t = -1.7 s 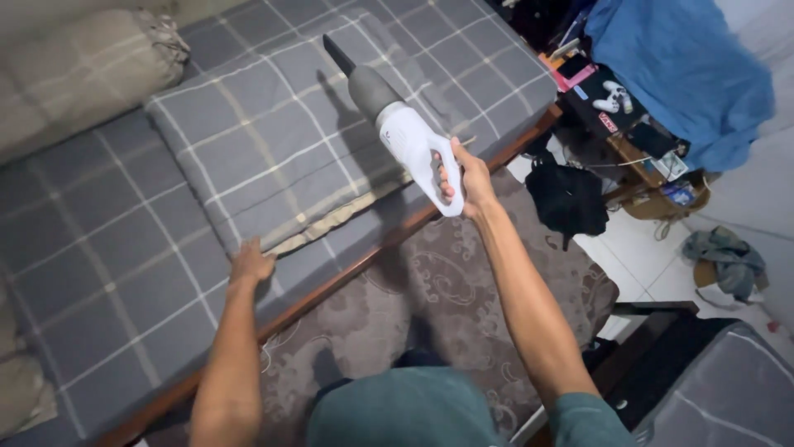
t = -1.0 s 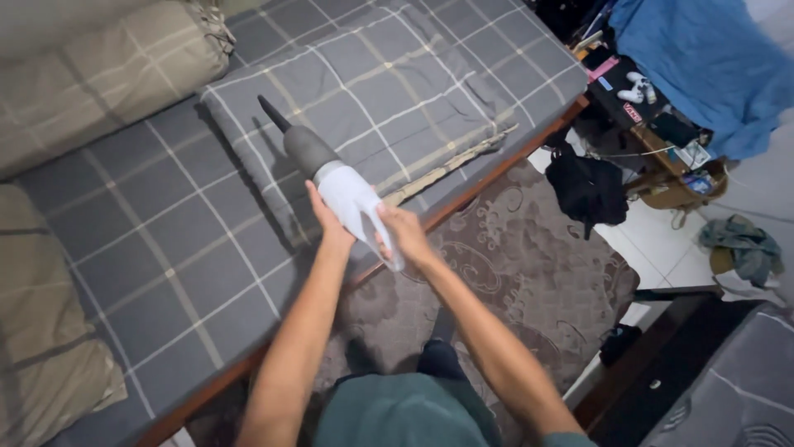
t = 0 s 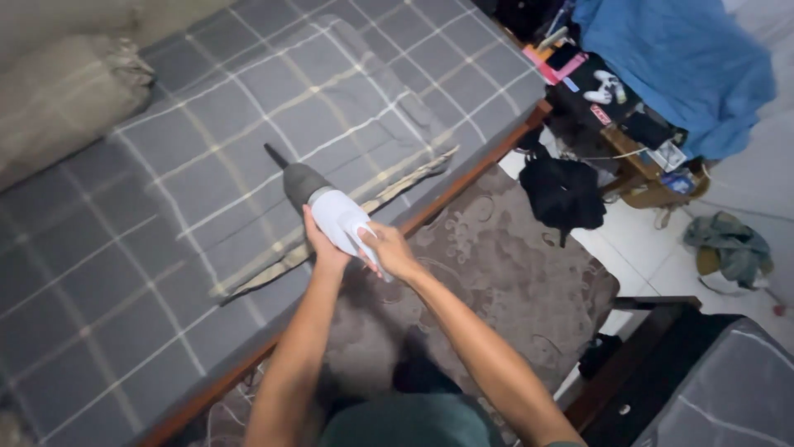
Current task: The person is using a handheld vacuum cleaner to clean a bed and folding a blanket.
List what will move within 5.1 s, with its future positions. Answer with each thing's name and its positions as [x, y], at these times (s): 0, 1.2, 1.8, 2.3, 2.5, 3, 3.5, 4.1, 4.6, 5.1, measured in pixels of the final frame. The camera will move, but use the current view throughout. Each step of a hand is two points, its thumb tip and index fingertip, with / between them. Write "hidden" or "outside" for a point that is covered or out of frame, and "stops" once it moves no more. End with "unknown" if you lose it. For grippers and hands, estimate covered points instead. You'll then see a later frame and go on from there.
white and gray handheld vacuum: [326, 206] [372, 173] [208, 265] [253, 250] [290, 233] [400, 187] [458, 167] [336, 225] [237, 295] [307, 268]
left hand: [304, 206]/[333, 196] [364, 174]/[382, 174] [203, 256]/[231, 247] [248, 245]/[273, 238] [281, 230]/[306, 224] [391, 183]/[405, 182] [441, 166]/[457, 172] [323, 221]/[343, 217] [226, 282]/[254, 274] [292, 253]/[322, 257]
right hand: [359, 230]/[353, 235] [410, 198]/[404, 213] [228, 287]/[231, 293] [276, 278]/[280, 283] [317, 258]/[317, 266] [432, 214]/[426, 224] [479, 205]/[472, 203] [367, 272]/[361, 265] [259, 343]/[265, 331] [332, 316]/[331, 309]

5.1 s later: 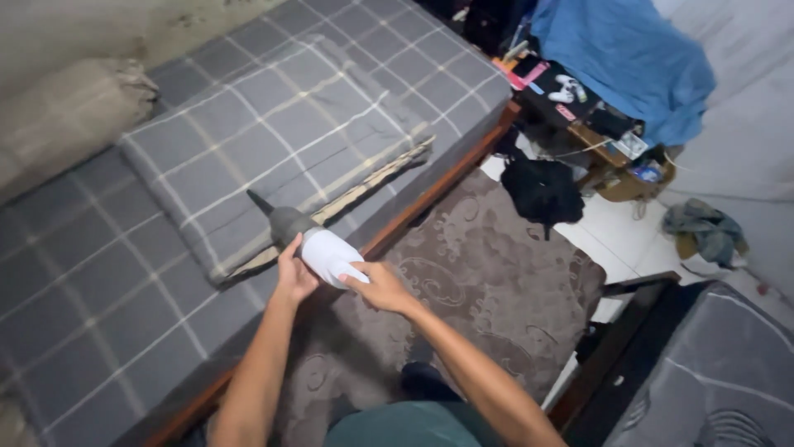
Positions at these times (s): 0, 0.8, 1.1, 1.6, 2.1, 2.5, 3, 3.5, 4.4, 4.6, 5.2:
white and gray handheld vacuum: [314, 242] [474, 158] [470, 155] [340, 211] [261, 283] [279, 271] [356, 236] [462, 188] [409, 205] [343, 239] [284, 289]
left hand: [298, 233]/[327, 240] [461, 150]/[476, 164] [456, 145]/[473, 160] [329, 207]/[347, 212] [246, 277]/[271, 275] [267, 263]/[292, 262] [342, 230]/[364, 236] [445, 181]/[461, 192] [392, 197]/[413, 204] [327, 230]/[349, 229] [271, 277]/[295, 270]
right hand: [341, 276]/[340, 274] [507, 186]/[502, 187] [495, 195]/[494, 184] [386, 248]/[378, 232] [292, 312]/[292, 310] [301, 306]/[304, 308] [384, 269]/[382, 271] [487, 218]/[483, 221] [440, 233]/[435, 241] [371, 269]/[373, 268] [310, 322]/[320, 319]

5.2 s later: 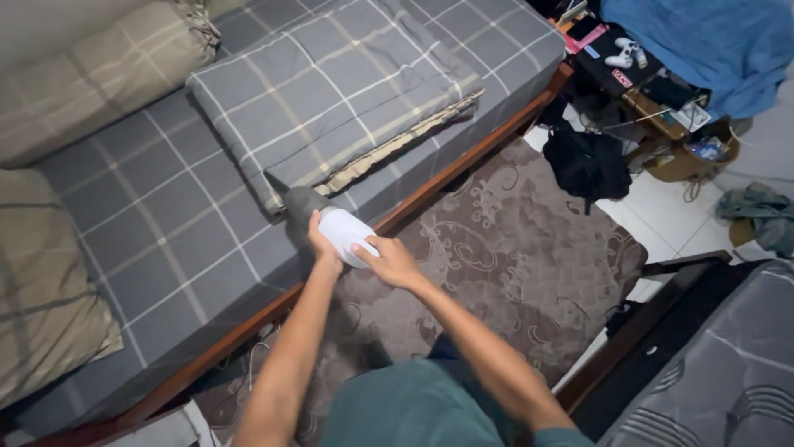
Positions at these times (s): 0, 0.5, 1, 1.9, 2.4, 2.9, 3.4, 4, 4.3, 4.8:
white and gray handheld vacuum: [328, 220] [358, 210] [457, 169] [557, 128] [448, 161] [312, 214] [354, 201] [603, 318] outside outside
left hand: [315, 210]/[337, 208] [335, 204]/[355, 205] [418, 166]/[434, 171] [510, 128]/[523, 139] [418, 157]/[429, 160] [308, 203]/[323, 201] [355, 199]/[371, 205] [566, 287]/[568, 303] [641, 388]/[638, 401] outside
right hand: [353, 246]/[360, 248] [384, 234]/[388, 240] [477, 192]/[476, 203] [560, 164]/[546, 172] [471, 193]/[464, 204] [343, 237]/[343, 246] [372, 232]/[370, 247] [556, 344]/[557, 346] outside outside

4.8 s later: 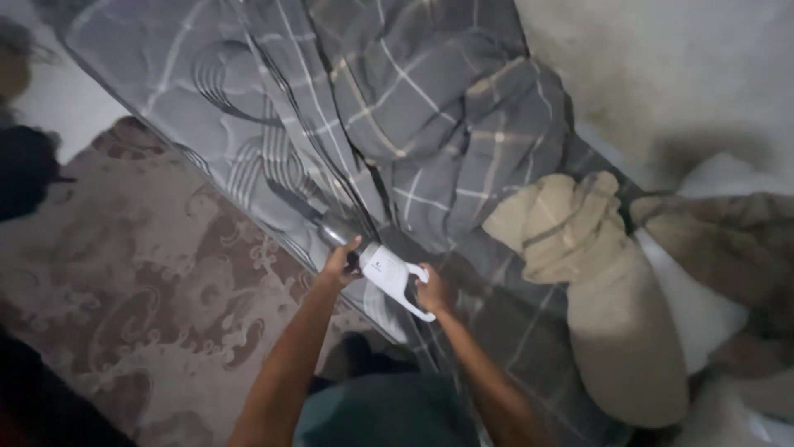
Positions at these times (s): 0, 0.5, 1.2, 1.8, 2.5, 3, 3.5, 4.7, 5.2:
white and gray handheld vacuum: [366, 255] [389, 250] [379, 276] hidden hidden hidden hidden hidden hidden
left hand: [357, 238]/[358, 242] [345, 224]/[329, 223] [108, 387]/[95, 381] outside outside outside outside outside outside
right hand: [414, 282]/[420, 266] [417, 270]/[410, 248] [177, 358]/[152, 335] outside outside outside outside outside outside

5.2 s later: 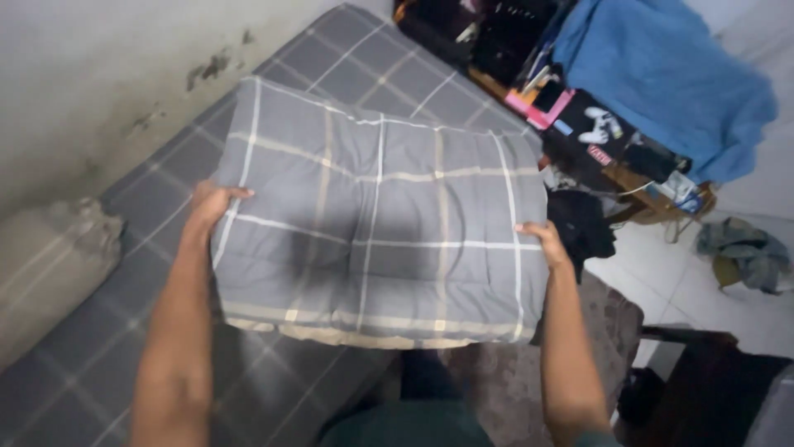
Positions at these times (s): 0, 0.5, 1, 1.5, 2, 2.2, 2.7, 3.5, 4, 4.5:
folded gray plaid blanket: [378, 223] [419, 123] [414, 104] [398, 87] [404, 104] [401, 107] [406, 108] [405, 120] [396, 114] [389, 121]
left hand: [248, 200]/[239, 191] [332, 66]/[316, 58] [333, 42]/[322, 34] [320, 36]/[309, 21] [379, 135]/[365, 118] [388, 150]/[370, 129] [402, 176]/[391, 149] [383, 199]/[369, 178] [400, 199]/[394, 210] [397, 202]/[403, 210]
right hand: [521, 229]/[516, 226] [525, 175]/[521, 179] [514, 158]/[513, 161] [482, 163]/[477, 170] [467, 193]/[461, 204] [453, 198]/[463, 202] [463, 221]/[466, 222] [481, 205]/[463, 211] [478, 200]/[459, 197] [461, 210]/[448, 213]

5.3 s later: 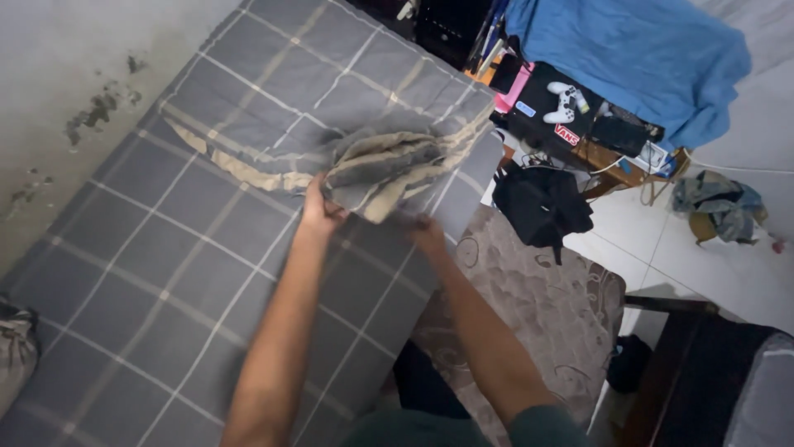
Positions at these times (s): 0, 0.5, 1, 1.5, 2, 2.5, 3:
folded gray plaid blanket: [329, 112] [335, 110] [334, 129] [317, 115] stops
left hand: [321, 173]/[337, 174] [324, 161]/[338, 163] [348, 224]/[358, 228] [369, 221]/[351, 188] [401, 233]/[395, 202] [394, 244]/[403, 228] [380, 249]/[379, 240]
right hand: [409, 231]/[414, 217] [427, 182]/[428, 181] [443, 248]/[428, 250] [398, 199]/[408, 170] [407, 185]/[405, 160] [405, 171]/[403, 145] [429, 200]/[444, 175]

